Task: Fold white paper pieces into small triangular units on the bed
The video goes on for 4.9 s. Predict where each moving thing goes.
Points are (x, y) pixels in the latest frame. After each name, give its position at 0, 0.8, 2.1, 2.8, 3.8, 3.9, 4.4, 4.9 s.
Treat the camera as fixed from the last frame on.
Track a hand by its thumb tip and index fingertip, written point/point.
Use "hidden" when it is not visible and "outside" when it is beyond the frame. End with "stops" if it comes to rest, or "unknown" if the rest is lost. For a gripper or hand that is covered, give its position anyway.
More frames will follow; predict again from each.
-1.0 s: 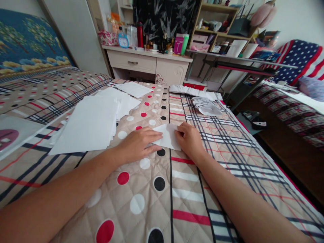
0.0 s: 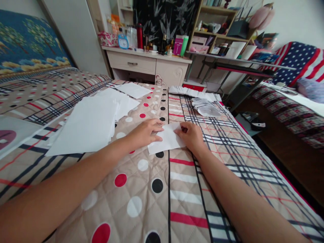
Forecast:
left hand: (161, 139)/(165, 131) (161, 136)/(166, 132) (161, 137)/(163, 134) (160, 136)/(167, 136) (153, 137)/(167, 140) stops
right hand: (177, 130)/(179, 131) (178, 132)/(171, 132) (174, 137)/(169, 140) (174, 138)/(169, 141) (178, 129)/(181, 136) (176, 130)/(180, 137) (176, 136)/(178, 138) (178, 140)/(183, 142)

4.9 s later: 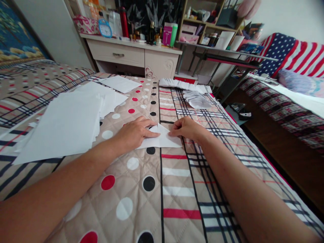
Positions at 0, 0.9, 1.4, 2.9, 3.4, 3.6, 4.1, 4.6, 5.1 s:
small folded white paper: (162, 138) (162, 138) (157, 136) (162, 141) (161, 142) (160, 142) stops
left hand: (143, 132)/(160, 136) (159, 134)/(157, 131) (157, 130)/(153, 130) (155, 137)/(157, 125) (154, 139)/(158, 139) (153, 141)/(157, 138) (155, 137)/(153, 139) (156, 137)/(154, 139) (156, 139)/(155, 142)
right hand: (170, 134)/(175, 136) (165, 130)/(170, 132) (163, 128)/(167, 132) (163, 128)/(165, 130) (161, 140)/(163, 136) (167, 142)/(163, 137) (166, 139)/(163, 142) stops

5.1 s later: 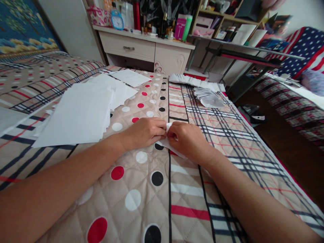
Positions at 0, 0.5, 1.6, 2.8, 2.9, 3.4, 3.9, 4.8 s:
small folded white paper: (167, 140) (166, 140) (173, 140) (173, 137) (173, 137) (169, 136) (162, 139) (155, 132)
left hand: (165, 135)/(164, 138) (164, 136)/(167, 135) (163, 135)/(170, 136) (160, 142)/(169, 140) (160, 144)/(169, 140) (163, 148)/(167, 149) (156, 133)/(154, 123) (143, 133)/(142, 130)
right hand: (173, 134)/(171, 137) (173, 136)/(171, 138) (182, 152)/(183, 153) (173, 124)/(174, 122) (172, 125)/(174, 123) (173, 125)/(176, 127) (164, 127)/(169, 125) (168, 132)/(172, 133)

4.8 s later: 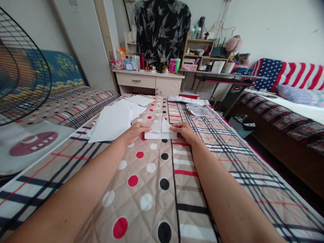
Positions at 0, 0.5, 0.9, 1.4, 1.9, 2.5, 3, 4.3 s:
left hand: (154, 130)/(153, 131) (154, 134)/(154, 129) (154, 139)/(164, 137) (160, 135)/(162, 137) (161, 137)/(161, 136) (158, 133)/(155, 133) (155, 132)/(152, 131) (151, 140)/(150, 140)
right hand: (170, 128)/(172, 132) (169, 132)/(171, 130) (169, 135)/(162, 135) (168, 140)/(163, 135) (167, 134)/(164, 135) (169, 132)/(168, 131) (170, 133)/(172, 133) (174, 134)/(172, 134)

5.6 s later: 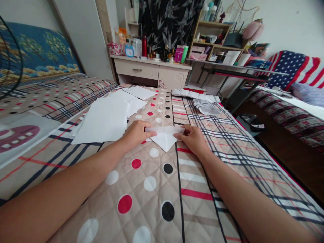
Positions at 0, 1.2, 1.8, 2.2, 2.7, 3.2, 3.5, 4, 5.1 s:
small folded white paper: (166, 137) (165, 142) (165, 142) (163, 135) (168, 134) (167, 137) (166, 139) (164, 141) (161, 142)
right hand: (174, 134)/(176, 133) (180, 140)/(174, 141) (171, 139)/(175, 134) (173, 133)/(178, 134) (170, 135)/(173, 135) (171, 133)/(172, 135) (171, 132)/(172, 136) (168, 135)/(170, 138) (165, 138)/(170, 148)

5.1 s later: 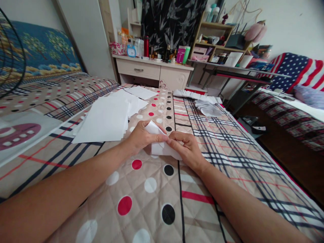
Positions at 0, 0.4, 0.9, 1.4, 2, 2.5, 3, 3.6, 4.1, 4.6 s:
small folded white paper: (162, 143) (163, 143) (165, 134) (173, 124) (167, 128) (179, 124) (174, 125) (172, 130) (169, 122) (176, 123)
left hand: (170, 139)/(164, 134) (163, 127)/(153, 132) (152, 111)/(155, 125) (177, 136)/(167, 145) (173, 139)/(166, 144) (171, 140)/(166, 145) (178, 138)/(170, 143) (177, 148)/(166, 151) (173, 137)/(165, 145) (172, 132)/(165, 142)
right hand: (166, 139)/(171, 149) (166, 140)/(172, 151) (170, 133)/(169, 140) (172, 129)/(173, 137) (170, 130)/(173, 143) (187, 123)/(189, 132) (178, 125)/(181, 136) (182, 125)/(184, 135) (193, 119)/(188, 124) (174, 129)/(175, 139)

